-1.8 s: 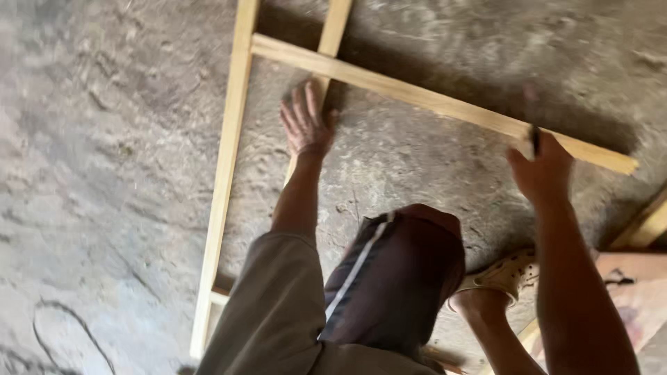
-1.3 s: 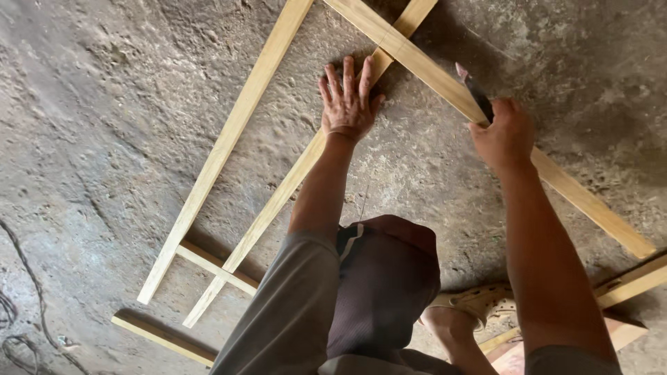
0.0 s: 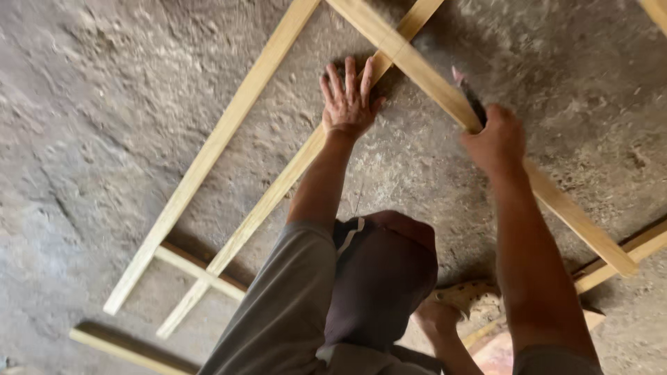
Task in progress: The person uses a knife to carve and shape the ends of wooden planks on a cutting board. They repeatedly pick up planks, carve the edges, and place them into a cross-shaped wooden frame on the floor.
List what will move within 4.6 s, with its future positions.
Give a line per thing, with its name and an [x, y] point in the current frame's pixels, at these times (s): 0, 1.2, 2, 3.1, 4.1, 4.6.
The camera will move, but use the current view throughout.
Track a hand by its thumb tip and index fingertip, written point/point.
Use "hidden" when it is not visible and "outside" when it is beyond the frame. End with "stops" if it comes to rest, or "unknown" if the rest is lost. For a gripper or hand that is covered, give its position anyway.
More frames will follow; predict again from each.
long wooden slat with tenon ends: [467, 118] [459, 107] hidden [479, 187] [466, 216] [464, 219]
knife with dark handle: [473, 102] [467, 97] hidden outside [508, 362] [527, 364]
left hand: [384, 97]/[369, 56] [385, 104]/[367, 58] [316, 76]/[293, 40] [471, 164]/[494, 138] [477, 239]/[513, 246] [486, 260]/[516, 259]

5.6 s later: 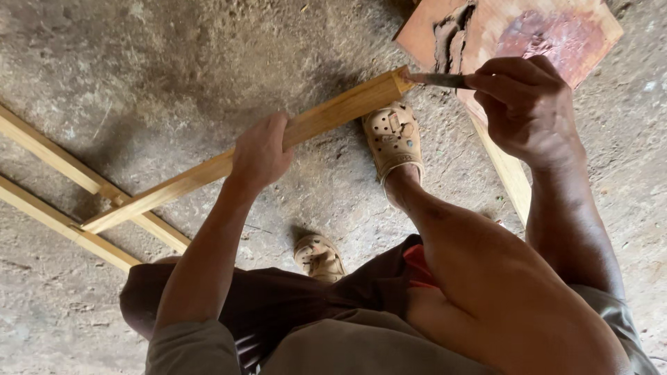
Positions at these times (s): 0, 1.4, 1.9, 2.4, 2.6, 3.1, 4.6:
long wooden slat with tenon ends: [245, 154] [238, 151] [238, 150] [240, 134] [238, 130] [237, 141] [249, 159]
knife with dark handle: [453, 80] [455, 52] [438, 71] [419, 66] [410, 83] [410, 88] [440, 81]
left hand: [290, 148]/[284, 129] [278, 138]/[274, 118] [281, 137]/[276, 114] [269, 123]/[262, 103] [263, 118]/[256, 98] [275, 128]/[264, 104] [308, 140]/[300, 112]
right hand: [470, 83]/[466, 86] [476, 56]/[466, 59] [480, 60]/[463, 73] [440, 90]/[428, 82] [426, 108]/[421, 88] [430, 109]/[416, 94] [462, 87]/[449, 80]

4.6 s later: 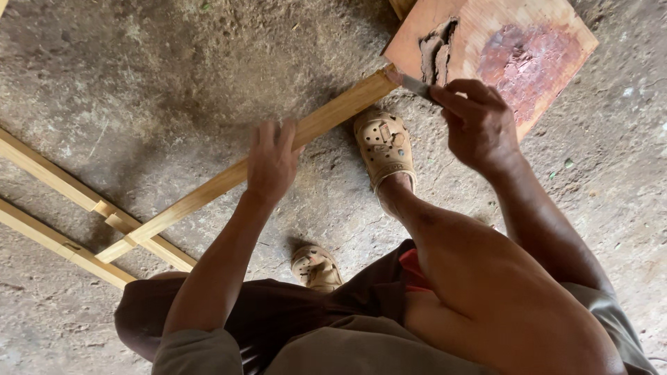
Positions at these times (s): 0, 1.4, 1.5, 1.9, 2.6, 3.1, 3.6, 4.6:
long wooden slat with tenon ends: [245, 170] [246, 176] [245, 173] [245, 172] [234, 161] [246, 152] stops
knife with dark handle: [427, 92] [433, 86] [432, 83] [430, 80] [539, 82] [526, 91] [480, 85] hidden
left hand: [302, 150]/[294, 123] [304, 152]/[297, 126] [303, 153]/[297, 126] [304, 154]/[298, 131] [287, 137]/[282, 112] [292, 128]/[287, 106] unknown
right hand: [449, 97]/[435, 91] [469, 80]/[456, 88] [467, 78]/[454, 87] [464, 75]/[452, 86] [550, 100]/[543, 92] [533, 111]/[530, 101] [466, 117]/[468, 105] [422, 125]/[418, 123]

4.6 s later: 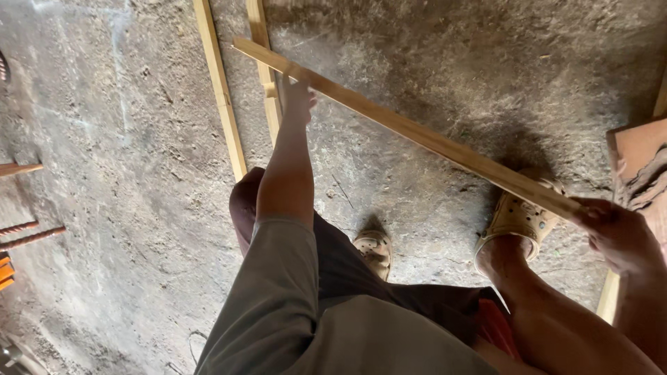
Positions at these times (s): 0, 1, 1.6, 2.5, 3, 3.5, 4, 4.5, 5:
long wooden slat with tenon ends: [406, 128] [392, 108] [390, 110] [394, 104] [400, 102] [401, 94] stops
knife with dark handle: hidden [606, 219] [630, 220] [627, 201] [606, 216] [622, 223] [626, 216] [639, 215] [623, 207]
left hand: [307, 76]/[291, 66] [474, 161]/[497, 142] [471, 164]/[496, 142] [476, 156]/[499, 135] [479, 158]/[499, 134] [485, 151]/[492, 131] [488, 151]/[492, 132] [483, 149]/[484, 133] [487, 148]/[493, 128]
right hand: [581, 215]/[574, 210] [609, 238]/[614, 227] [645, 236]/[639, 228] [664, 226]/[648, 215] [639, 234]/[626, 228] [640, 243]/[639, 230] [659, 231]/[648, 226] [665, 236]/[653, 230] [652, 229]/[637, 222]

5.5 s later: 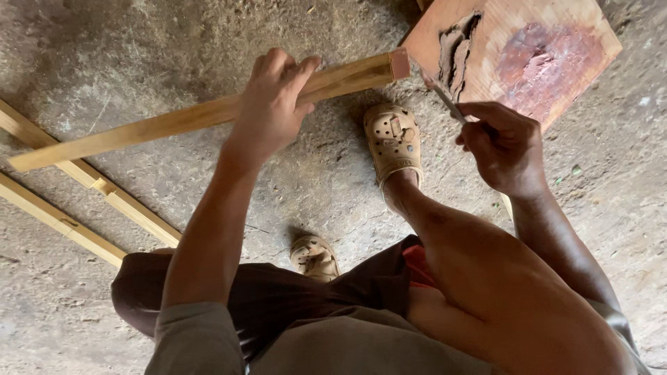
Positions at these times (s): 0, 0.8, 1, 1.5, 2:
long wooden slat with tenon ends: [211, 114] [215, 110] [215, 108] [216, 113] [238, 115]
knife with dark handle: [449, 104] [409, 102] [404, 101] [412, 118] [390, 99]
left hand: [311, 105]/[316, 68] [316, 93]/[315, 60] [317, 92]/[315, 61] [323, 96]/[322, 67] [366, 104]/[363, 80]
right hand: [473, 126]/[460, 113] [419, 138]/[410, 111] [417, 139]/[408, 116] [426, 132]/[410, 117] [411, 120]/[397, 103]

